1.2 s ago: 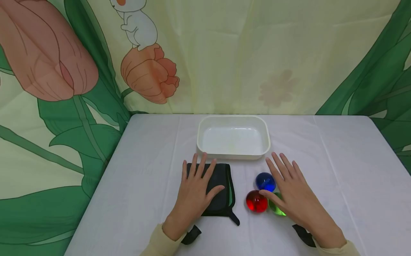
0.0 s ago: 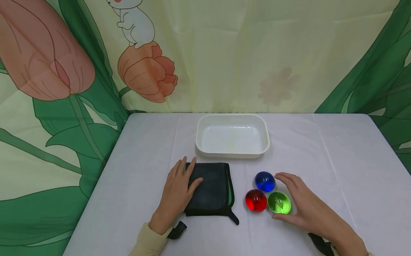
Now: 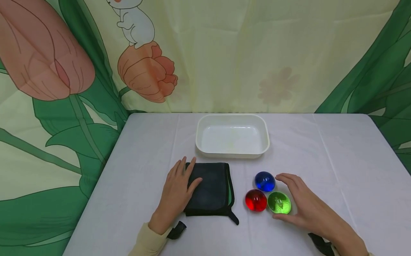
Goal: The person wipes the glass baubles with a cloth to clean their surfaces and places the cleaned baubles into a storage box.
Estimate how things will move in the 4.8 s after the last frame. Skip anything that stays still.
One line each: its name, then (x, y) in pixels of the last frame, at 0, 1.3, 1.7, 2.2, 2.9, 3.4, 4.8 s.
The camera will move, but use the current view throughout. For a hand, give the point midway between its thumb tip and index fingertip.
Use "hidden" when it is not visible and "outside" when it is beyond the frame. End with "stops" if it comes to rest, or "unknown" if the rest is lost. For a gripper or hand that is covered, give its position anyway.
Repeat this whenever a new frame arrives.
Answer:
dark gray cleaning cloth: (209, 189) (209, 189) (209, 189) (208, 188) (206, 186) (204, 184) (218, 178)
green glass bauble: (279, 203) (279, 203) (280, 201) (281, 201) (286, 196) (285, 181) (248, 166)
left hand: (200, 170) (191, 174) (190, 174) (192, 177) (192, 175) (192, 173) (210, 166)
right hand: (276, 198) (278, 207) (278, 204) (279, 205) (285, 198) (287, 185) (249, 169)

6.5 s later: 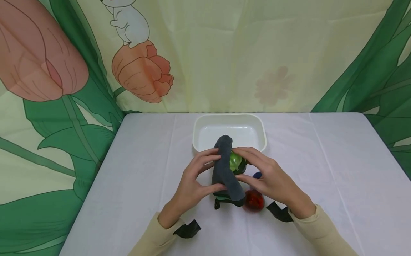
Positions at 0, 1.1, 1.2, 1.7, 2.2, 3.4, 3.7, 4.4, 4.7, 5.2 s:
left hand: (225, 173) (235, 167) (235, 167) (233, 169) (229, 166) stops
right hand: (235, 166) (235, 164) (236, 164) (240, 165) (243, 172) (244, 167) (245, 170) (245, 168) (245, 173) (245, 167)

